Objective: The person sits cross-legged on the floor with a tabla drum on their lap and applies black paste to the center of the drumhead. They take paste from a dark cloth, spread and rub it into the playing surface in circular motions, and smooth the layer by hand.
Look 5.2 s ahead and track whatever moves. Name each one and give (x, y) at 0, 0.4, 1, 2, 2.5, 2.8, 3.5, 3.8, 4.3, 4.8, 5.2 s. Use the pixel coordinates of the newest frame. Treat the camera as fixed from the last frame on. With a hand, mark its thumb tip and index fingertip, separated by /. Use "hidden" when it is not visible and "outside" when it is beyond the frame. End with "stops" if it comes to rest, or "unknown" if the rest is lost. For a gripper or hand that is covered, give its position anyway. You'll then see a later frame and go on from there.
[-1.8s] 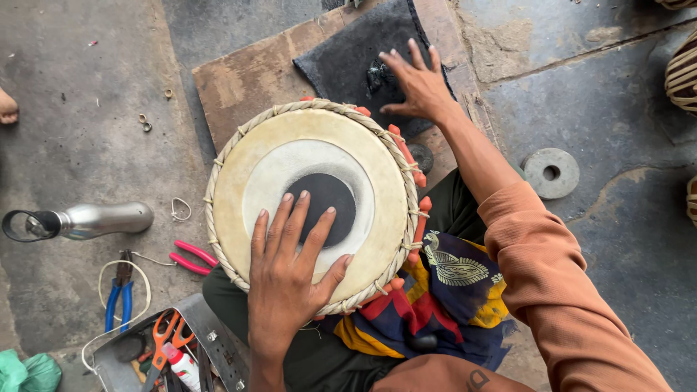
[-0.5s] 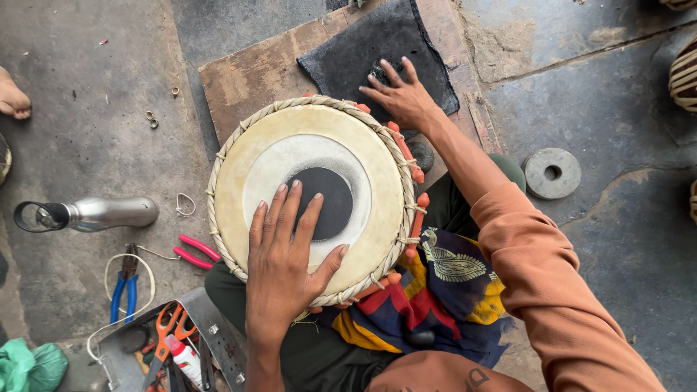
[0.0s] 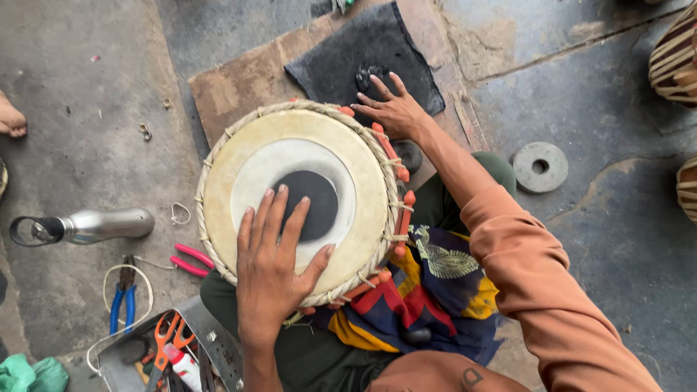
left hand: (328, 246)/(303, 200) (328, 247)/(303, 201) (324, 233)/(281, 184) (384, 273)/(353, 219) (384, 272)/(358, 220) (385, 274)/(359, 222) (385, 274)/(363, 223) (385, 275)/(364, 222) (381, 269)/(361, 221) stops
right hand: (359, 131)/(335, 94) (370, 129)/(368, 64) (365, 130)/(346, 79) (367, 127)/(363, 77) (355, 121)/(357, 60) (360, 128)/(360, 84) (369, 126)/(368, 84) (353, 108)/(358, 64) (367, 110)/(372, 75) (364, 131)/(363, 102) (382, 95)/(378, 60)

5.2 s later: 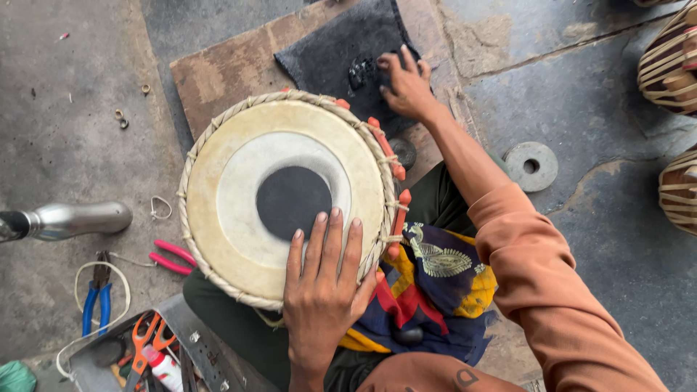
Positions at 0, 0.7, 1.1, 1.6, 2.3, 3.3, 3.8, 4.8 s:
right hand: (375, 88)/(372, 51) (399, 96)/(377, 97) (377, 95)/(352, 65) (385, 78)/(370, 55) (386, 87)/(369, 72) (378, 92)/(355, 72) (387, 88)/(366, 68) (396, 64)/(390, 40)

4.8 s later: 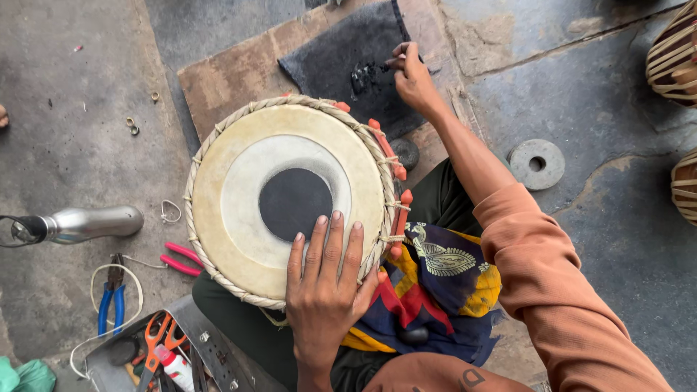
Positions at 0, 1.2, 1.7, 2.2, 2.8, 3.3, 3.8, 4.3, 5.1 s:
tabla drum with cream head and orange pegs: (290, 203) (289, 201) (291, 201) (291, 201) (301, 201) (306, 205) (307, 205) (300, 207) (300, 206)
left hand: (375, 267)/(358, 225) (378, 274)/(369, 247) (437, 342)/(432, 319) (348, 347)/(343, 332) (225, 201)/(236, 180) (232, 206)/(236, 188) (230, 206)/(235, 186) (226, 204)/(230, 186) (238, 209)/(240, 193)
right hand: (398, 66)/(392, 41) (391, 60)/(385, 41) (404, 77)/(413, 53) (396, 152)/(401, 125) (343, 312)/(333, 260) (288, 304)/(278, 291) (326, 279)/(301, 264) (360, 253)/(352, 210) (367, 276)/(352, 232)

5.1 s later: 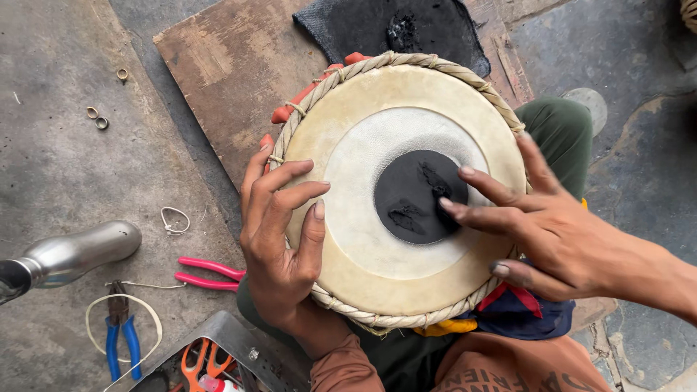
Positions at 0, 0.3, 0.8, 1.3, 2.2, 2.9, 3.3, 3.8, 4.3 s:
left hand: (317, 205)/(320, 185) (316, 206)/(319, 185) (317, 207)/(320, 185) (320, 208)/(322, 186) (326, 214)/(320, 185) (348, 226)/(328, 195) (339, 219)/(326, 196) (332, 217)/(324, 199) (335, 215)/(327, 201)
right hand: (498, 260)/(463, 213) (487, 262)/(458, 203) (482, 284)/(455, 217) (478, 267)/(457, 230) (468, 207)/(427, 182) (461, 231)/(418, 202) (463, 230)/(432, 196) (484, 219)/(454, 187) (461, 234)/(421, 203)

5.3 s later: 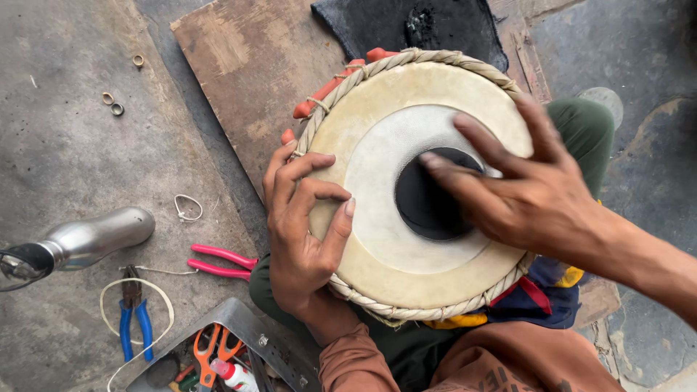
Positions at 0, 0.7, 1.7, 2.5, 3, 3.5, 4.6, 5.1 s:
left hand: (349, 204)/(342, 193) (348, 204)/(343, 194) (309, 211)/(260, 163) (345, 198)/(304, 153) (344, 196)/(305, 163) (341, 197)/(305, 166) (341, 194)/(311, 183) (345, 194)/(321, 189)
right hand: (473, 199)/(437, 170) (492, 214)/(459, 186) (517, 146)/(501, 116) (485, 200)/(446, 177) (470, 189)/(432, 166) (469, 221)/(437, 199) (452, 191)/(416, 161) (452, 199)/(413, 176)

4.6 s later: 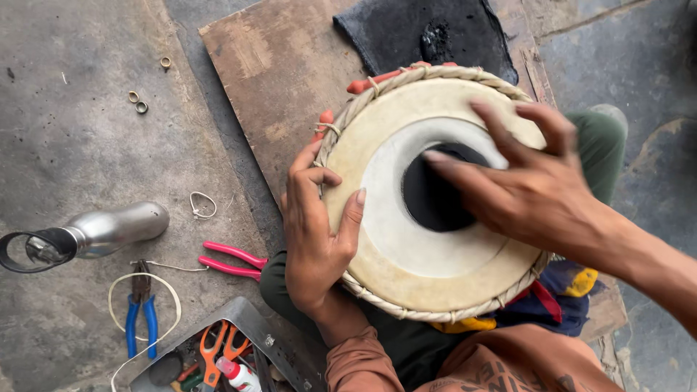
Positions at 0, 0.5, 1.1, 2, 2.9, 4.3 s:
left hand: (359, 192)/(331, 180) (362, 193)/(340, 186) (357, 198)/(337, 192) (346, 174)/(325, 135) (346, 177)/(328, 161) (348, 183)/(338, 157)
right hand: (465, 194)/(432, 163) (464, 202)/(428, 178) (488, 192)/(465, 159) (445, 201)/(407, 181) (495, 243)/(466, 228) (456, 208)/(428, 184)

